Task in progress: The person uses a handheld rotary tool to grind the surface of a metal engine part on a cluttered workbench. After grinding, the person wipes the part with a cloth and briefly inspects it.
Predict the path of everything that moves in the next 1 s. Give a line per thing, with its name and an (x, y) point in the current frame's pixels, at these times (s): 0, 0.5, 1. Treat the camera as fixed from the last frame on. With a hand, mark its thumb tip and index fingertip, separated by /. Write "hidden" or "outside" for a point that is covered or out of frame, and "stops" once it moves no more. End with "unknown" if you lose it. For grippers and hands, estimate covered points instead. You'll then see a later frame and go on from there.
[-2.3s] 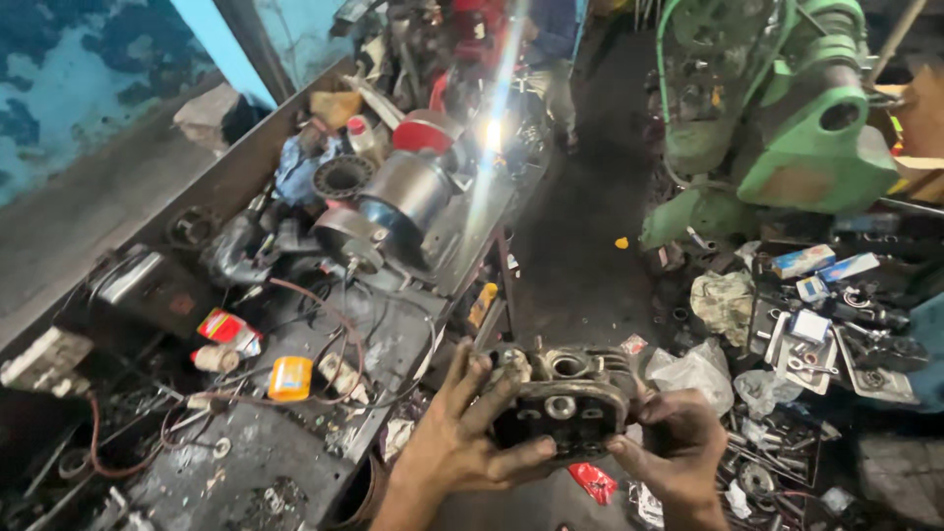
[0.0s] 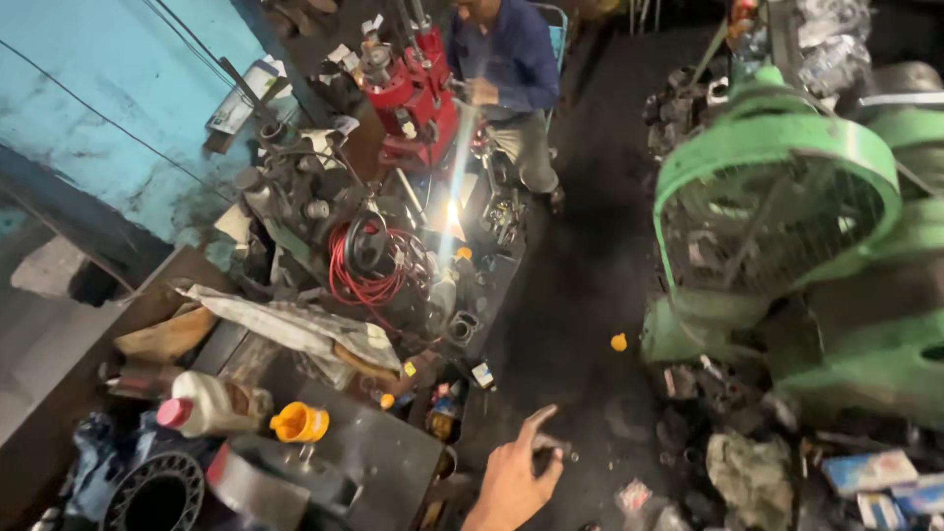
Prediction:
left hand: (555, 467)/(545, 415) (600, 364)/(585, 336) (513, 334)/(506, 302)

